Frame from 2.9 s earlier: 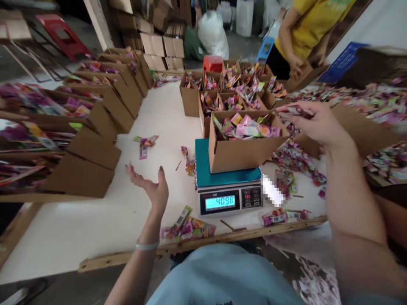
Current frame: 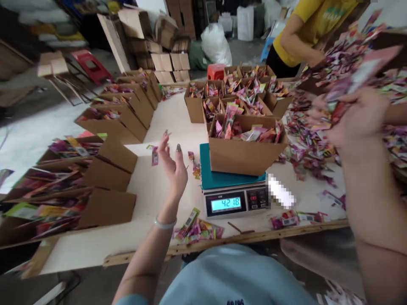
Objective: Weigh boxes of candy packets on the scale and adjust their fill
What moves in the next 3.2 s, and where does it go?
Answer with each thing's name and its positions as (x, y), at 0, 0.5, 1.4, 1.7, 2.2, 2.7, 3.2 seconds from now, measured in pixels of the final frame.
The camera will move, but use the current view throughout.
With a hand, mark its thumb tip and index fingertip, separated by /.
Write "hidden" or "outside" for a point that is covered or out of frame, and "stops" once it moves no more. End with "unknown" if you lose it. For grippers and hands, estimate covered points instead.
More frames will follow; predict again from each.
cardboard box of candy packets: (246, 146) (246, 146) (246, 145) (247, 145) (244, 145) (244, 148) (221, 156)
handful of candy packets: (353, 85) (245, 135) (294, 109) (311, 100) hidden hidden hidden
few candy packets: hidden hidden hidden hidden (237, 102) (252, 120) (316, 143)
left hand: (179, 147)/(170, 136) (208, 139)/(211, 122) (206, 143)/(203, 123) (205, 142)/(202, 121) (201, 141)/(200, 122) (220, 162)/(209, 126) (200, 176)/(202, 157)
right hand: (339, 78)/(295, 96) (251, 143)/(251, 142) unknown

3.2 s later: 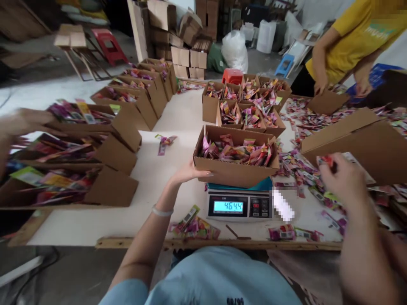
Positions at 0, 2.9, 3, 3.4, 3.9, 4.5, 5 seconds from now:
cardboard box of candy packets: (235, 158) (112, 192) stops
bunch of pink candy packets: hidden hidden hidden (349, 110) (271, 136) stops
left hand: (211, 174)/(213, 156) (208, 148)/(209, 140) (207, 148)/(209, 141) (198, 150)/(199, 143) stops

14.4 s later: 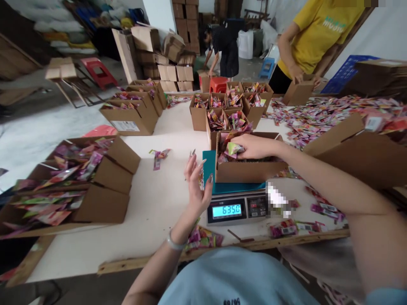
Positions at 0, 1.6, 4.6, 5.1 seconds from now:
cardboard box of candy packets: (249, 159) (249, 159) hidden (89, 190)
bunch of green and pink candy packets: (234, 148) (323, 113) hidden hidden
left hand: (209, 178)/(203, 165) (202, 172)/(192, 155) unknown
right hand: (237, 158)/(236, 156) (330, 108)/(335, 106) (169, 224)/(152, 202) (298, 173)/(307, 167)

